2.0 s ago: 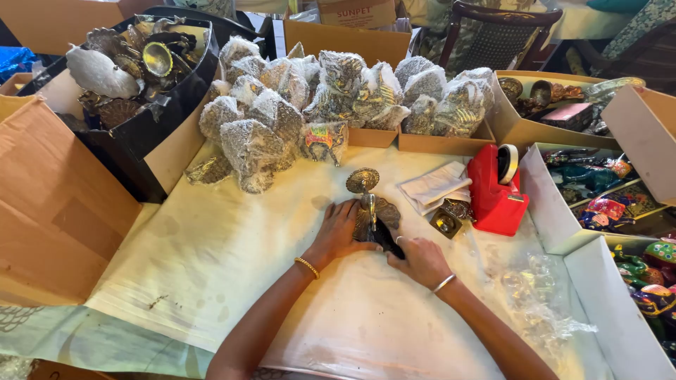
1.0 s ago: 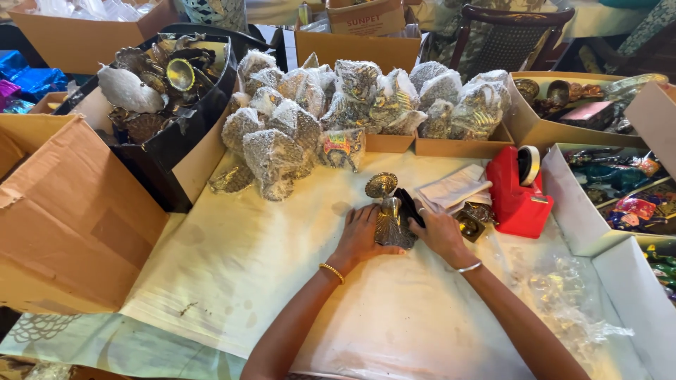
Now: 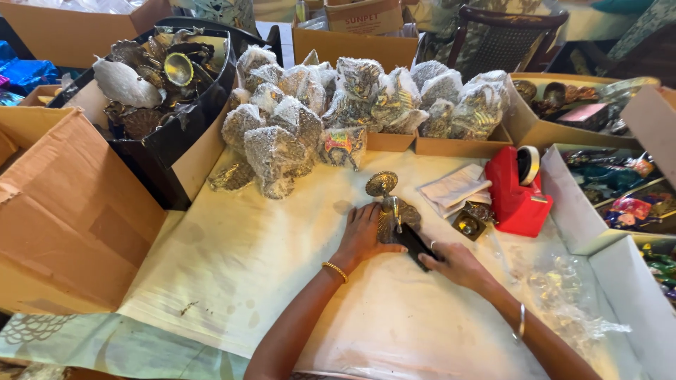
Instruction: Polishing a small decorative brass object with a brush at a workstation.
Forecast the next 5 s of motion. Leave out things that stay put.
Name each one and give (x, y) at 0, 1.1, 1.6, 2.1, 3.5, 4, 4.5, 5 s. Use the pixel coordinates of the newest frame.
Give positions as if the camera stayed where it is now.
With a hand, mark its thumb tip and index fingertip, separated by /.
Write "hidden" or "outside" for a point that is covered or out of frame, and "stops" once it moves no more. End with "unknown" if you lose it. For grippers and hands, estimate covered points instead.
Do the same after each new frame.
black polishing brush: (414, 246) (415, 206) (418, 214) (415, 215) (401, 233) (407, 236) (419, 229) (421, 234)
right hand: (421, 256)/(434, 260) (419, 220)/(429, 217) (424, 231)/(429, 215) (417, 233)/(428, 221) (407, 251)/(417, 241) (415, 257)/(420, 231) (428, 243)/(435, 220) (433, 252)/(432, 234)

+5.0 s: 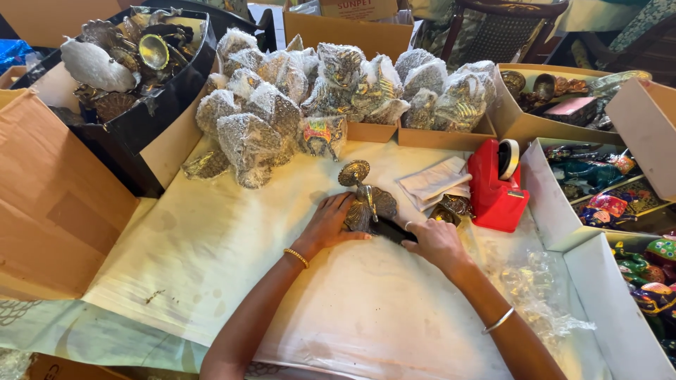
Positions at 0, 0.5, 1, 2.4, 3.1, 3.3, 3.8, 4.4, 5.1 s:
black polishing brush: (393, 230) (391, 223) (394, 217) (389, 206) (381, 204) (387, 201) (386, 201) (388, 200) (401, 206)
right hand: (404, 249)/(405, 231) (399, 230)/(392, 213) (416, 221)/(405, 203) (390, 222)/(403, 203) (384, 211)/(390, 184) (388, 215)/(393, 193) (388, 213)/(396, 197) (386, 220)/(396, 199) (402, 227)/(420, 201)

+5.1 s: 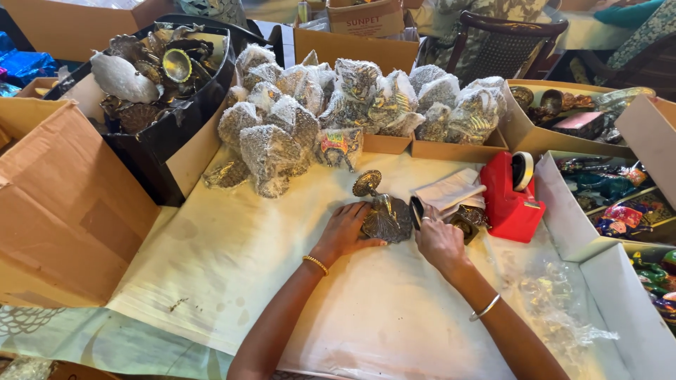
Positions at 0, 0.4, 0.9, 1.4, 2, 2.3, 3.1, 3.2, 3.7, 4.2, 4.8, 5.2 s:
black polishing brush: (416, 214) (403, 208) (407, 205) (405, 210) (408, 211) (393, 233) (414, 218) (396, 227) (396, 239) (384, 207) (393, 204) (396, 205)
left hand: (385, 246)/(368, 203) (384, 245)/(368, 204) (381, 244)/(368, 204) (382, 242)/(368, 204) (384, 246)/(368, 211) (387, 248)/(365, 212) (379, 221)/(357, 181) (373, 226)/(346, 173) (369, 222)/(354, 180) (360, 203)/(352, 202) (360, 211)/(357, 205) (361, 215)/(357, 213)
right hand: (417, 235)/(435, 209) (407, 225)/(417, 198) (411, 225)/(420, 203) (407, 232)/(419, 231) (410, 235)/(420, 222) (399, 250)/(412, 248) (412, 235)/(425, 230) (402, 244)/(416, 243) (405, 252)/(416, 244) (397, 223)/(408, 204) (408, 225)/(402, 201) (414, 225)/(408, 199)

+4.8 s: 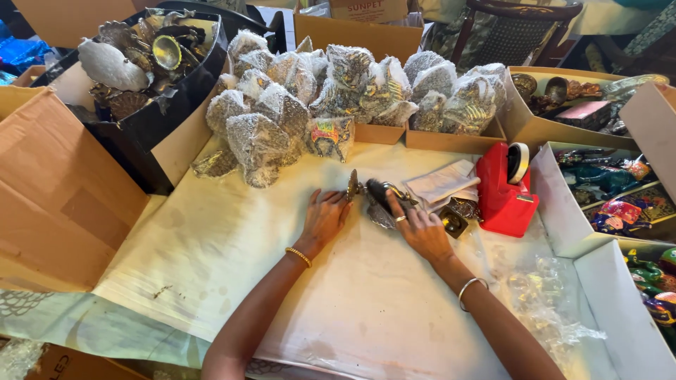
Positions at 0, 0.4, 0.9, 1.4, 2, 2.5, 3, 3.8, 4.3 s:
black polishing brush: (382, 197) (385, 199) (392, 196) (392, 193) (408, 195) (411, 199) (417, 193) (418, 195) (393, 204)
left hand: (350, 205)/(348, 198) (352, 208)/(348, 207) (351, 207)/(347, 205) (351, 207)/(347, 206) (368, 205)/(359, 172) (394, 234)/(365, 200) (383, 231)/(361, 202) (379, 228)/(359, 201) (377, 228)/(357, 200)
right hand: (398, 219)/(390, 194) (404, 219)/(397, 192) (406, 215)/(404, 189) (406, 212)/(411, 185) (406, 215)/(417, 195) (400, 217)/(423, 187) (404, 209)/(427, 182) (406, 211)/(426, 189) (388, 228)/(404, 192)

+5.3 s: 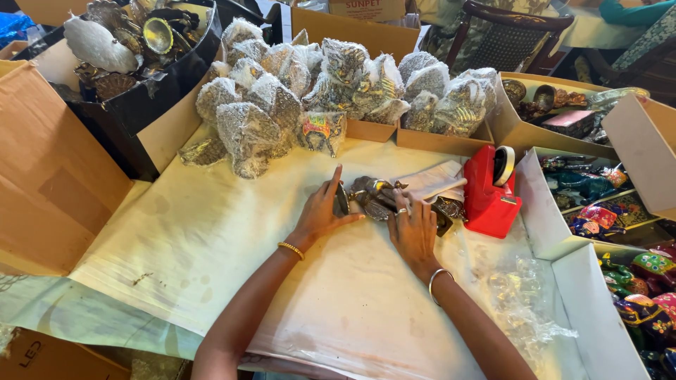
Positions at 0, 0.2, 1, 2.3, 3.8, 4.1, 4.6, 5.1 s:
brass peacock figurine: (368, 196) (367, 196) (367, 198) (367, 198) (366, 195) (376, 199) (377, 201) (382, 196)
black polishing brush: (390, 201) (376, 205) (387, 195) (389, 196) (376, 204) (373, 201) stops
left hand: (363, 219)/(336, 163) (363, 225)/(342, 166) (358, 220)/(343, 170) (360, 221)/(344, 170) (359, 220)/(344, 170) (365, 231)/(353, 176) (367, 231)/(351, 182) (368, 220)/(348, 181)
right hand: (391, 214)/(399, 187) (396, 215)/(383, 193) (401, 211)/(397, 187) (409, 210)/(402, 185) (391, 219)/(393, 190) (381, 221)/(390, 189) (372, 226)/(387, 192) (372, 225)/(385, 192)

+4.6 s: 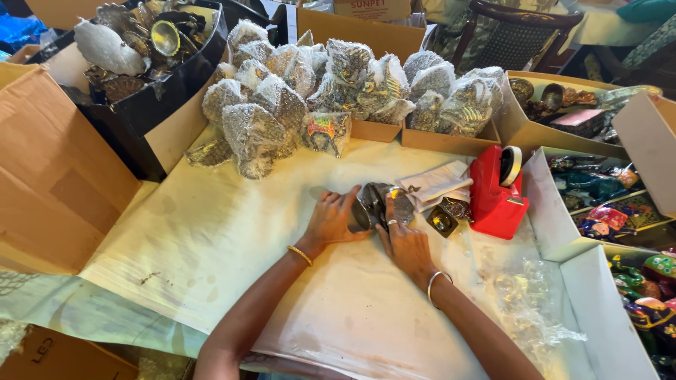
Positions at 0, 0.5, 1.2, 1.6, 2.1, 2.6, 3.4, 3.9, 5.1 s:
brass peacock figurine: (382, 203) (387, 198) (387, 199) (382, 192) (379, 187) (384, 192) (370, 182) (368, 180) (379, 188)
left hand: (372, 232)/(356, 183) (373, 221)/(353, 182) (381, 222)/(354, 190) (375, 214)/(349, 190) (369, 207)/(346, 189) (375, 214)/(352, 189) (350, 188)/(337, 192) (348, 186)/(335, 191) (369, 210)/(343, 193)
right hand: (377, 227)/(392, 193) (377, 227)/(391, 194) (379, 226)/(391, 195) (373, 229)/(385, 200) (373, 232)/(383, 202) (373, 231)/(385, 200) (370, 240)/(374, 206) (368, 238)/(374, 208) (370, 237)/(380, 204)

